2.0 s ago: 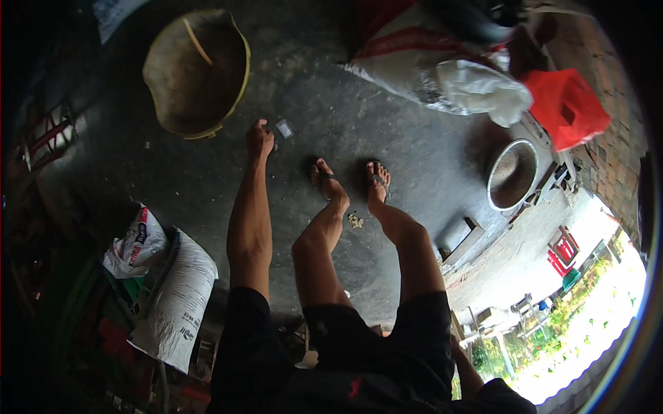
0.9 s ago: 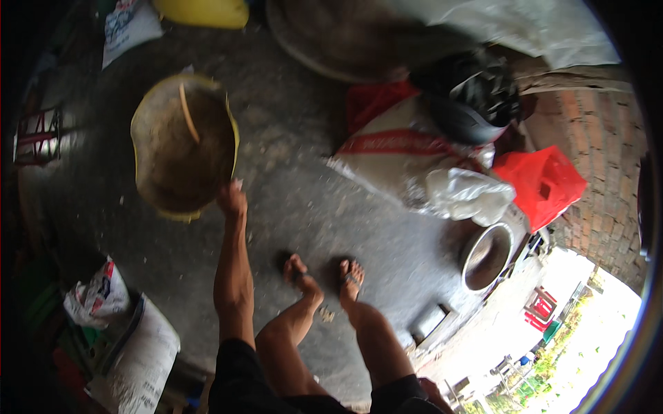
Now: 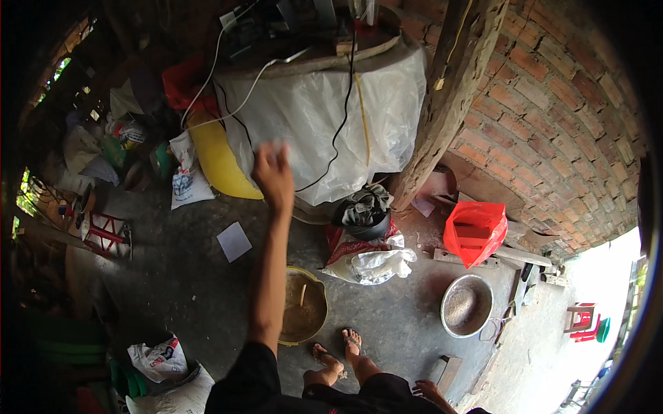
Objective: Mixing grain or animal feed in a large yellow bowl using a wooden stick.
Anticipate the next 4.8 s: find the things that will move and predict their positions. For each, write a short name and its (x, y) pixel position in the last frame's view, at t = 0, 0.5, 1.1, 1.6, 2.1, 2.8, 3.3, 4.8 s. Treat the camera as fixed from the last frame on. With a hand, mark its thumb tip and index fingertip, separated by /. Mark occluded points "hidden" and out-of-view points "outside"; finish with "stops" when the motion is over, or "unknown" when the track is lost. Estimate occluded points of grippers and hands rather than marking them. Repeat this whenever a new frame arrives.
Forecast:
large yellow bowl of feed: (296, 306) (296, 306) (276, 314) (295, 310) (336, 338) (365, 362) (384, 369) (385, 368)
wooden stirring stick: (302, 295) (302, 295) (288, 302) (301, 290) (333, 318) (356, 340) (384, 341) (397, 341)
left hand: (287, 147)/(277, 148) (283, 133)/(268, 123) (315, 332)/(304, 322) (322, 330)/(320, 326) (353, 344)/(351, 338) (389, 365)/(388, 362) (409, 369)/(408, 366) (367, 390)/(367, 392)
right hand: (416, 384)/(414, 382) (414, 387)/(412, 386) (418, 377)/(418, 374) (349, 336)/(349, 329) (423, 353)/(423, 345) (415, 359)/(417, 353) (419, 363)/(416, 355) (381, 324)/(383, 318)

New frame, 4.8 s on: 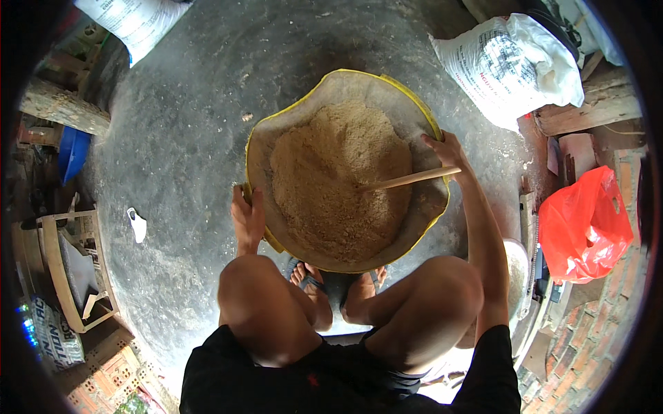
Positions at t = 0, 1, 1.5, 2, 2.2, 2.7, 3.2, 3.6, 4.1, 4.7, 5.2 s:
large yellow bowl of feed: (347, 171) (262, 364) (143, 405) outside outside outside outside outside outside outside outside
wooden stirring stick: (412, 178) (397, 385) (141, 400) (120, 407) outside outside outside outside outside outside outside
left hand: (255, 188)/(250, 193) outside unknown
right hand: (418, 137)/(425, 139) (368, 258)/(428, 242) (47, 293)/(74, 216) (83, 390)/(72, 349) (95, 409)/(82, 375) unknown

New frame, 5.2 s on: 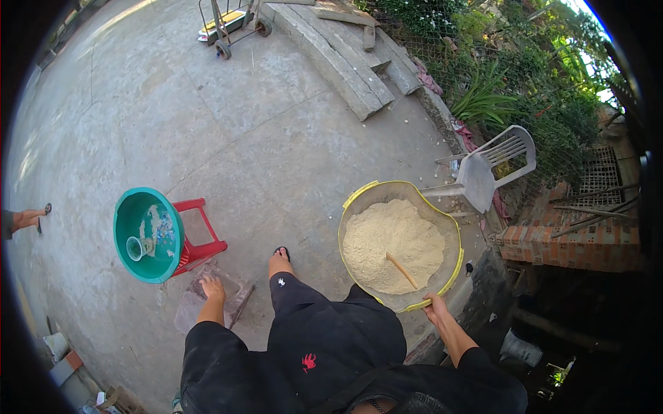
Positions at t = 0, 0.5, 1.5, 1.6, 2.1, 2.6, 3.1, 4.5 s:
large yellow bowl of feed: (400, 245) (384, 258) (419, 292) (423, 293) (469, 252) (471, 175) stops
wooden stirring stick: (402, 271) (390, 288) (416, 302) (421, 301) (467, 263) (481, 190) (495, 181) (495, 181)
worn brown plastic stool: (212, 302) (215, 305) (253, 268) (258, 263) (312, 258) (353, 261) (394, 256) (412, 238)
left hand: (221, 288)/(216, 278) (226, 309)/(225, 303) unknown
right hand: (425, 294)/(427, 291) (412, 316)/(412, 313) (411, 332)/(410, 330) (417, 332)/(416, 331) (473, 290)/(472, 291) (486, 203)/(483, 203) (477, 218)/(474, 217) (441, 216)/(436, 222)

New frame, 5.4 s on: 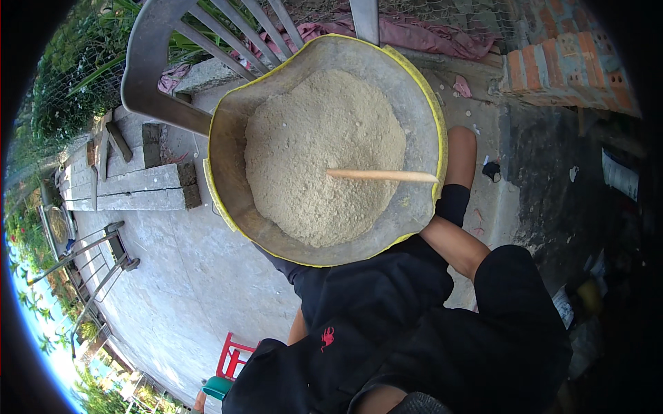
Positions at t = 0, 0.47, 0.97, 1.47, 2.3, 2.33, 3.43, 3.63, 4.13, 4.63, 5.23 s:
wooden stirring stick: (381, 175) (381, 175) (333, 206) (280, 274) (263, 249) (260, 252) (249, 208) (246, 246) (265, 286) (264, 225) (260, 241)
left hand: (288, 278)/(285, 273) (261, 271)/(260, 269) (363, 206)/(323, 175) (262, 295)/(280, 269) (227, 285)/(260, 265) (222, 284)/(256, 265) (227, 220)/(263, 215) (210, 255)/(251, 246) (246, 303)/(274, 271) (241, 248)/(266, 233) (234, 238)/(263, 233)
right hand: (381, 224)/(383, 214) (397, 267)/(394, 256) (317, 215)/(303, 191) (272, 263)/(281, 247) (248, 234)/(274, 227) (249, 240)/(273, 232) (234, 206)/(248, 196) (255, 238)/(263, 229) (247, 264)/(254, 255) (262, 214)/(258, 204) (271, 223)/(273, 219)

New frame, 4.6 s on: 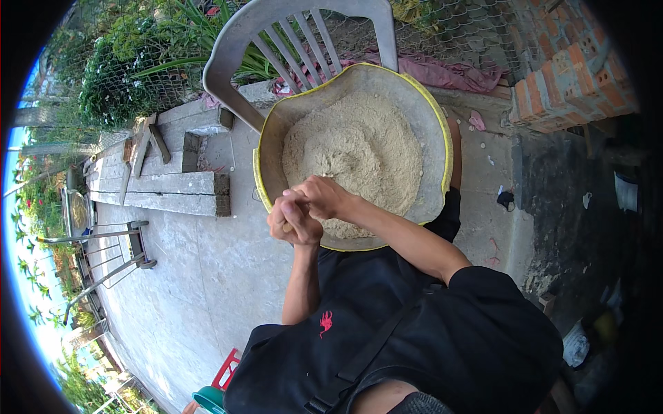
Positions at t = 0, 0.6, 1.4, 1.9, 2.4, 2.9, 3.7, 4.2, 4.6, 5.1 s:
wooden stirring stick: (300, 202) (296, 211) (292, 207) (284, 199) (321, 225) (328, 209) (310, 210) (303, 225) (297, 213) (290, 215)
left hand: (282, 204)/(302, 202) (278, 194)/(301, 201) (261, 188)/(288, 189) (258, 191)/(284, 190) (272, 235)/(304, 234) (310, 209)/(331, 210) (286, 217)/(310, 208) (285, 205)/(308, 208) (268, 229)/(294, 216) (264, 192)/(290, 198)
right hand: (296, 207)/(293, 198) (304, 210)/(306, 209) (297, 211)/(297, 210) (280, 204)/(282, 201) (318, 221)/(326, 221) (319, 199)/(330, 203) (310, 208)/(309, 206) (311, 229)/(308, 230) (288, 217)/(286, 210) (297, 221)/(302, 221)

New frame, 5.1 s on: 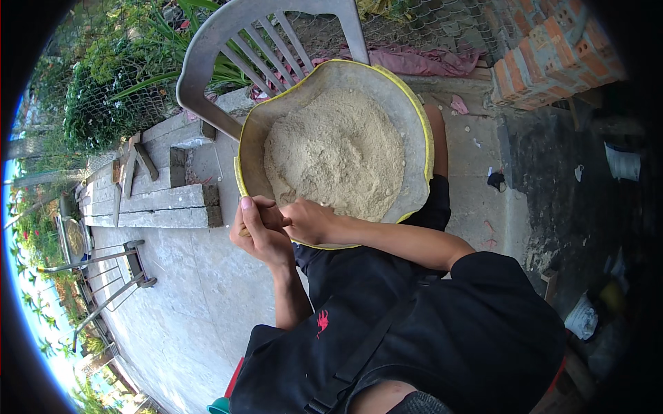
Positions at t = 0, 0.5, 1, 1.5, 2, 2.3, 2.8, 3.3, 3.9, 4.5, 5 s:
wooden stirring stick: (275, 220) (310, 209) (330, 217) (314, 214) (318, 220) (311, 227) (310, 224) (297, 220) (286, 206) (346, 198) (328, 209)
left hand: (243, 201)/(271, 203) (274, 221)/(306, 219) (323, 249)/(343, 238) (299, 212)/(320, 212) (302, 220)/(323, 220) (291, 271)/(315, 256) (287, 232)/(309, 223) (287, 206)/(305, 209) (267, 199)/(290, 195) (341, 223)/(359, 220) (323, 199)/(340, 213)
right hand: (284, 225)/(289, 225) (302, 209)/(315, 209) (314, 215)/(329, 209) (316, 217)/(316, 212) (328, 221)/(325, 217) (297, 222)/(310, 217) (293, 216)/(301, 213) (296, 222)/(286, 214) (281, 214)/(278, 207) (327, 184)/(344, 184) (313, 217)/(321, 209)

